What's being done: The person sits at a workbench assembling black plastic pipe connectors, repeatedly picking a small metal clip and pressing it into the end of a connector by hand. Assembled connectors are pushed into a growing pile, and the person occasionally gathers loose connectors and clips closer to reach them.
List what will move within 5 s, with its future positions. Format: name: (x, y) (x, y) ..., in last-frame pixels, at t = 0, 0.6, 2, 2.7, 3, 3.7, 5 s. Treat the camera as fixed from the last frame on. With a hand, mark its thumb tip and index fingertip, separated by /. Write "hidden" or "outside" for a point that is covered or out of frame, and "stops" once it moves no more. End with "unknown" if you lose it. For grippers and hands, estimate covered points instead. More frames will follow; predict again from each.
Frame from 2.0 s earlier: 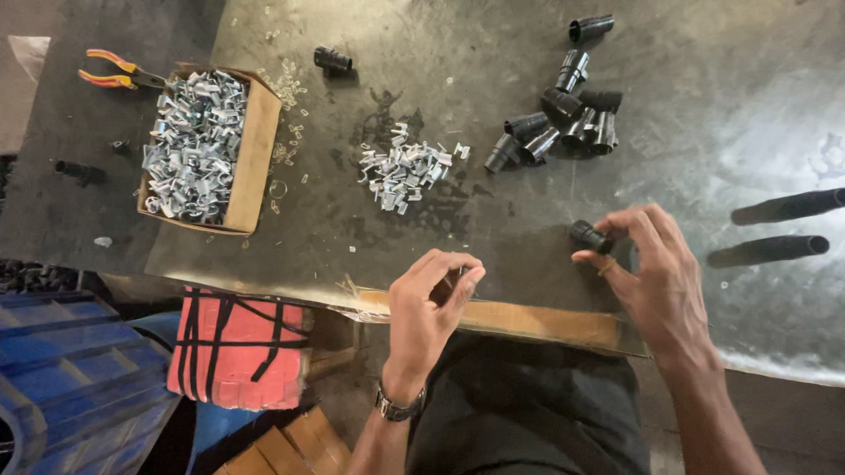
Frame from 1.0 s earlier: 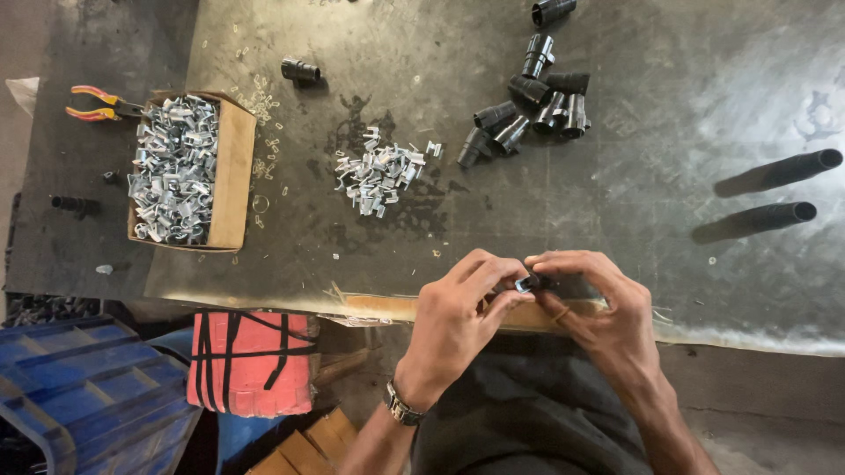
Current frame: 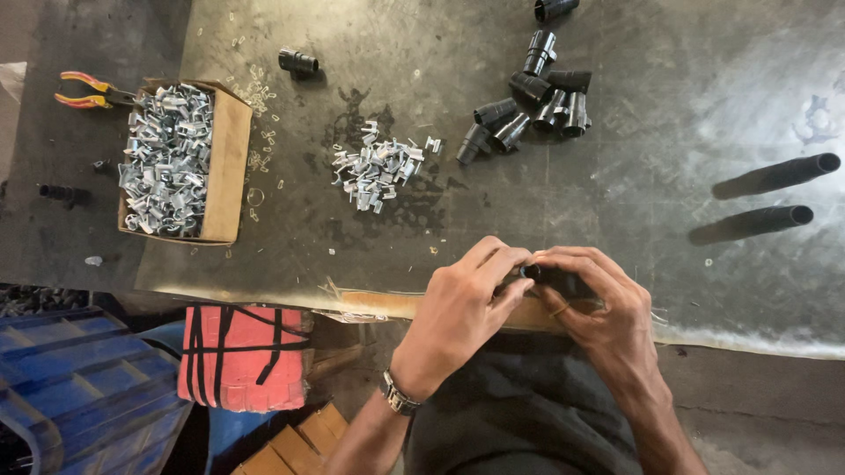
black plastic connector: (548, 274) (589, 265) (758, 229) stops
black plastic connector: (511, 131) (511, 131) (511, 131) (540, 213) (558, 244) (534, 277) hidden
small metal clip: (526, 272) (580, 267) hidden hidden hidden hidden hidden
small metal clip: hidden hidden hidden hidden (441, 248) (494, 291) hidden
left hand: (526, 286)/(526, 261) (529, 290)/(528, 246) (415, 191)/(406, 166) (433, 250)/(429, 221) (443, 261)/(447, 236) (499, 303)/(493, 276) (435, 226)/(423, 196)
right hand: (538, 290)/(540, 257) (574, 280)/(587, 251) (685, 255)/(723, 239) (542, 235)/(541, 196) (553, 262)/(559, 224) (536, 294)/(540, 260) (745, 259)/(783, 249)

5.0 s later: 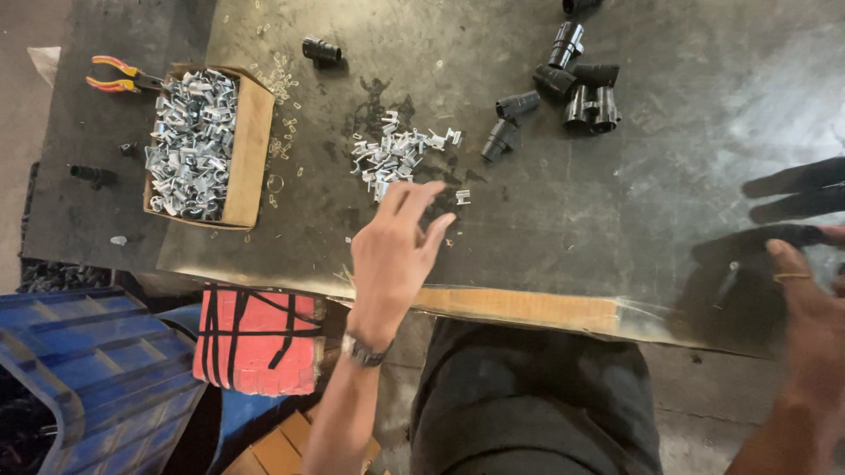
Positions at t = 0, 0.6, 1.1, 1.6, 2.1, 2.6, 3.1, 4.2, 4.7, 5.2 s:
black plastic connector: hidden outside outside (628, 360) (582, 356) (577, 346) (576, 343) (602, 333) hidden hidden
small metal clip: hidden outside outside (629, 361) (575, 352) (545, 324) (554, 346) (595, 331) hidden hidden
left hand: (452, 219)/(441, 188) (457, 224)/(456, 201) (452, 233)/(444, 193) (606, 377)/(629, 334) (575, 360)/(567, 335) (545, 347)/(543, 317) (557, 363)/(558, 333) (593, 357)/(597, 289) (513, 308)/(504, 267) (448, 228)/(434, 198)
right hand: (772, 265)/(813, 256) outside outside (631, 374)/(627, 350) (586, 378)/(571, 341) (558, 368)/(579, 331) (566, 358)/(580, 329) (582, 338)/(608, 325) (800, 322)/(840, 323) (747, 292)/(768, 279)

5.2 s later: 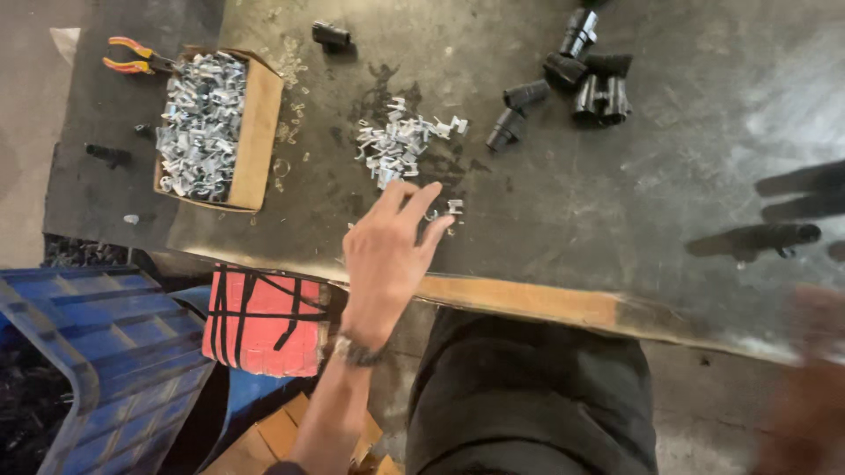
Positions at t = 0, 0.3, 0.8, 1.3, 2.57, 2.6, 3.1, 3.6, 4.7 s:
black plastic connector: (504, 129) (508, 124) (564, 267) (581, 303) (564, 315) (565, 315) (672, 313) hidden hidden
black plastic connector: (615, 100) (615, 100) (615, 100) (615, 100) (615, 100) (615, 100) (615, 100) (615, 100) (554, 296)
small metal clip: (454, 206) (468, 227) (492, 264) (492, 282) (545, 314) (545, 313) hidden hidden hidden
small metal clip: (432, 215) (432, 215) (432, 215) (432, 215) (432, 215) (432, 215) (432, 215) (432, 215) (483, 269)
left hand: (450, 218)/(437, 187) (480, 243)/(478, 220) (478, 273)/(475, 256) (496, 296)/(493, 272) (550, 330)/(542, 302) (550, 330)/(543, 301) (549, 314)/(543, 272) (434, 230)/(419, 196) (481, 289)/(501, 252)
right hand: (751, 294)/(773, 281) (527, 158)/(495, 118) (574, 279)/(558, 253) (569, 318)/(575, 288) (557, 326)/(570, 304) (556, 326)/(570, 304) (653, 313)/(683, 306) (777, 314)/(811, 314) (539, 319)/(553, 280)

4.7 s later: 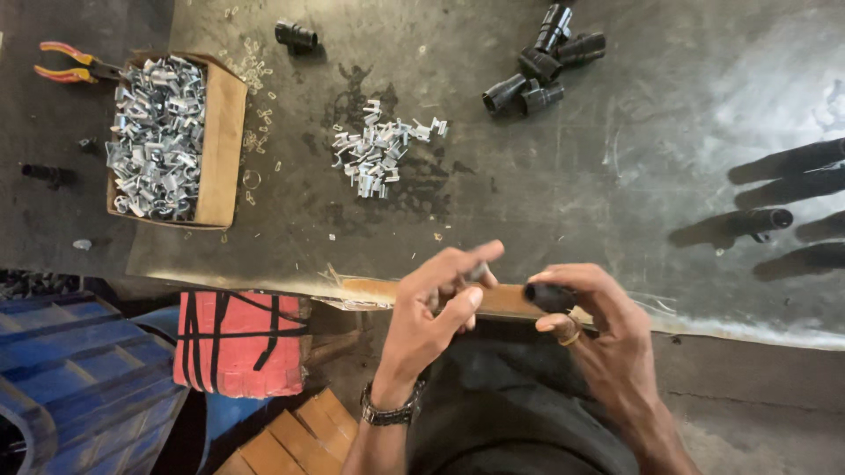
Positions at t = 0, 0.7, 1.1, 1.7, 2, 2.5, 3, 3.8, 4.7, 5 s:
black plastic connector: (549, 296) (539, 314) (542, 311) (737, 286) (749, 261) stops
black plastic connector: (541, 98) (541, 98) (541, 98) (541, 98) (541, 98) (541, 98) (511, 167) (534, 263) (555, 278) (547, 279)
small metal clip: (475, 273) (513, 314) (524, 318) hidden hidden hidden hidden hidden hidden hidden
small metal clip: hidden hidden hidden hidden hidden (446, 229) (462, 243) (479, 265) (482, 275) (521, 281)
left hand: (473, 294)/(492, 255) (524, 332)/(519, 299) (524, 327)/(521, 302) (457, 271)/(445, 237) (380, 196)/(358, 174) (441, 251)/(417, 229) (463, 253)/(456, 234) (494, 269)/(498, 250) (500, 277)/(497, 269) (525, 295)/(518, 265)
right hand: (533, 320)/(545, 279) (542, 330)/(541, 299) (538, 324)/(543, 296) (705, 298)/(737, 285) (708, 291)/(770, 281) (547, 135)/(542, 96) (518, 174)/(518, 140) (518, 277)/(536, 245) (533, 294)/(548, 260) (538, 298)/(545, 265)

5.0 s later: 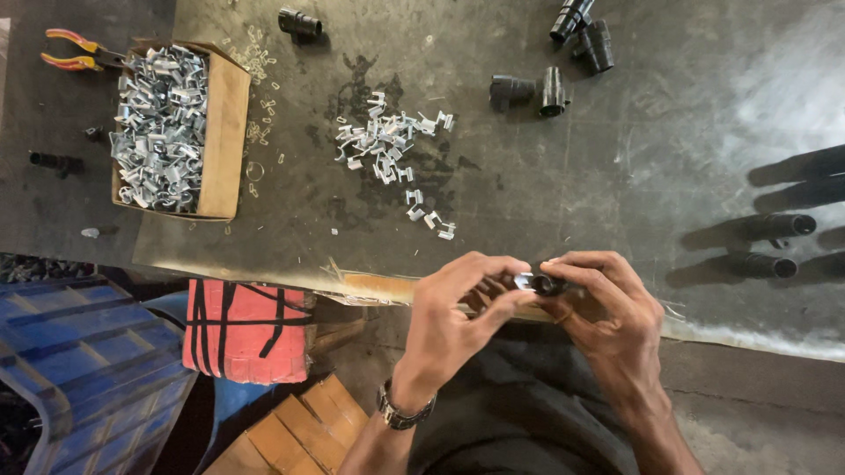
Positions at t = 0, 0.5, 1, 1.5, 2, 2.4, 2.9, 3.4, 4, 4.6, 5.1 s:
black plastic connector: (551, 282) (553, 283) (551, 281) (679, 232) (670, 234) stops
black plastic connector: (511, 92) (511, 92) (511, 92) (511, 92) (511, 92) (499, 134) (501, 204) (552, 299) (550, 306) (575, 232) (616, 224)
small metal clip: (446, 231) (446, 231) (446, 231) (446, 231) (438, 243) (432, 253) (463, 260) (504, 300) (533, 308) hidden hidden
left hand: (528, 296)/(522, 265) (535, 296)/(532, 271) (546, 298)/(544, 260) (461, 259)/(450, 227) (458, 252)/(452, 235) (434, 261)/(432, 241) (466, 272)/(461, 255) (505, 309)/(499, 284) (534, 323)/(535, 297) (586, 249)/(583, 215) (638, 277)/(624, 144)
right hand: (542, 299)/(550, 265) (543, 295)/(552, 264) (545, 294)/(557, 264) (646, 255)/(698, 212) (528, 140)/(538, 97) (513, 152)/(519, 134) (544, 237)/(495, 199) (559, 312)/(545, 282) (548, 316)/(554, 284) (684, 313)/(839, 296) (724, 297)/outside

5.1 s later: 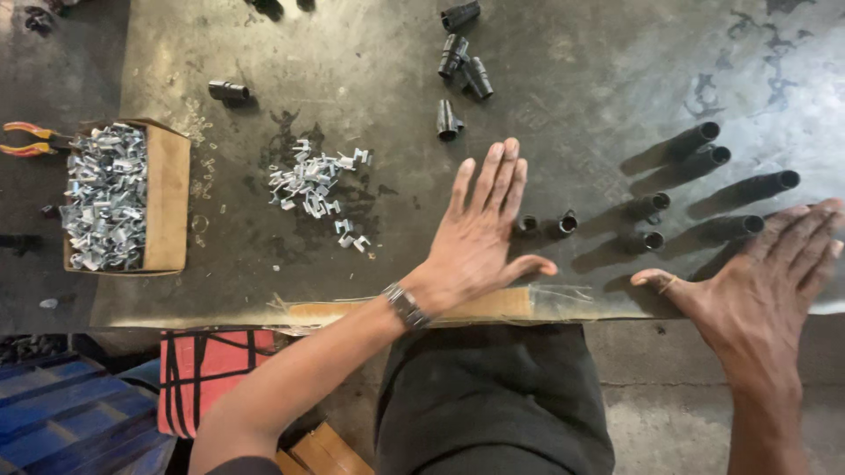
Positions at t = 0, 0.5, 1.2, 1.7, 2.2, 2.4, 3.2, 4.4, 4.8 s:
black plastic connector: (650, 206) (660, 184) hidden hidden hidden hidden hidden hidden hidden
black plastic connector: (771, 185) (758, 174) hidden hidden hidden hidden hidden hidden hidden
black plastic connector: (643, 243) (688, 211) hidden hidden hidden hidden hidden hidden hidden
black plastic connector: (562, 227) (637, 188) hidden hidden hidden hidden hidden hidden hidden
black plastic connector: (527, 226) (616, 194) hidden hidden hidden hidden hidden hidden hidden
black plastic connector: (448, 120) (448, 120) (448, 120) (448, 120) (448, 120) (448, 120) (493, 220) (519, 318) (524, 298)
black plastic connector: (477, 78) (477, 78) (477, 78) (477, 78) (477, 78) (477, 78) (512, 155) (526, 159) (526, 159)
small metal clip: hidden hidden hidden hidden hidden hidden hidden (497, 324) (513, 303)
heap of loose metal clips: (312, 179) (312, 179) (312, 179) (312, 179) (312, 179) (322, 179) (394, 202) (389, 212) (389, 212)
left hand: (556, 270)/(519, 156) (650, 215)/(618, 88) unknown
right hand: (642, 278)/(806, 205) (656, 239)/(813, 146) outside outside unknown

